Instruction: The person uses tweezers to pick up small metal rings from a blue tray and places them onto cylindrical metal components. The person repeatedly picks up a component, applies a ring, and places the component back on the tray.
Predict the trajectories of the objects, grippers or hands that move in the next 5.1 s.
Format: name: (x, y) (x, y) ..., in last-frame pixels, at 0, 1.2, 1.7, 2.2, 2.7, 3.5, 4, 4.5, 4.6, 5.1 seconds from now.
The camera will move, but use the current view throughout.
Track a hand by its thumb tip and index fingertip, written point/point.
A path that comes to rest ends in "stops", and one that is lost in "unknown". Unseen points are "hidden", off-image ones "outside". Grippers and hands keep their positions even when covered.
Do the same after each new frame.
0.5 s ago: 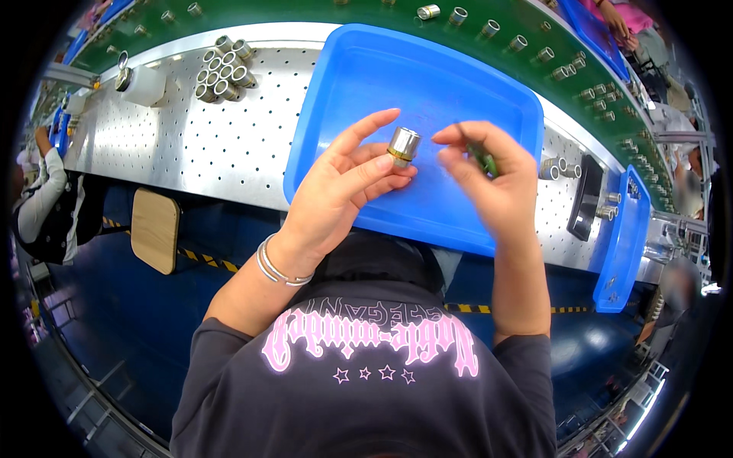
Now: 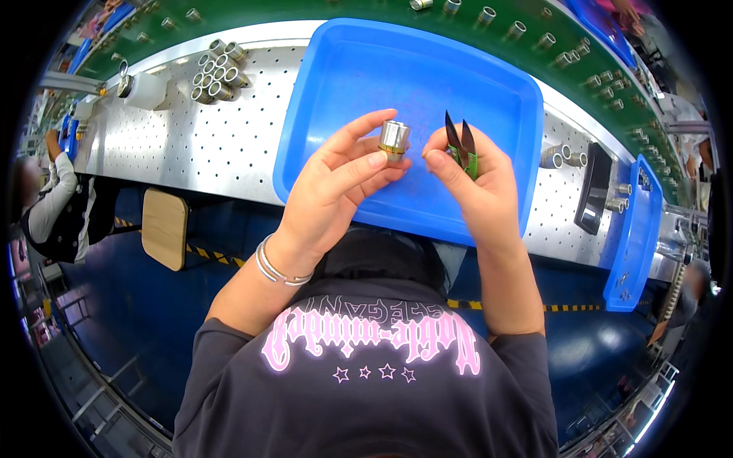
silver metal cylinder with yellow band: (394, 140) (400, 130) (404, 135) (407, 140) (408, 139) (407, 139) (390, 124) stops
green-handled snips with black blades: (463, 150) (494, 159) (493, 153) (491, 138) (488, 140) (484, 118) (442, 148) (446, 150) (448, 149) (441, 147)
left hand: (384, 152)/(393, 116) (387, 141)/(394, 108) (399, 151)/(391, 100) (397, 153)/(404, 115) (398, 151)/(407, 116) (400, 152)/(404, 115) (386, 135)/(384, 102) (391, 143)/(387, 102) (389, 137)/(387, 100) (387, 138)/(390, 105)
right hand: (430, 156)/(428, 152) (461, 160)/(457, 159) (456, 162)/(459, 139) (456, 143)/(460, 141) (445, 142)/(450, 144) (448, 117)/(445, 108) (428, 150)/(431, 137) (430, 148)/(432, 141) (431, 147)/(433, 135) (417, 151)/(423, 137)

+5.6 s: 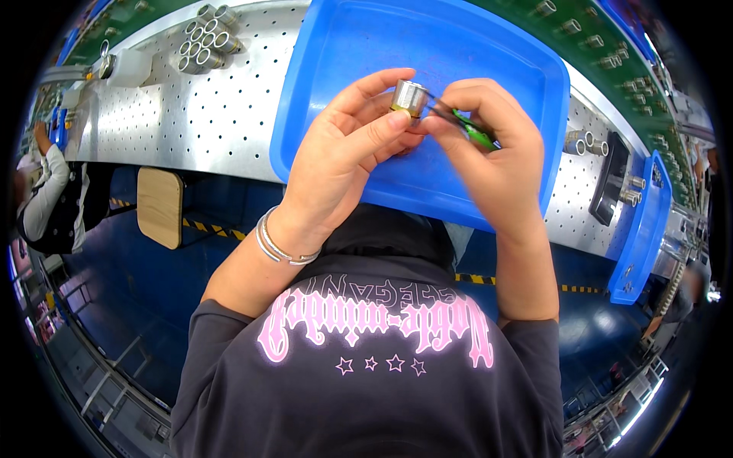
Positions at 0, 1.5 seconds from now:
left hand: (403, 111)/(409, 76) (405, 129)/(405, 76)

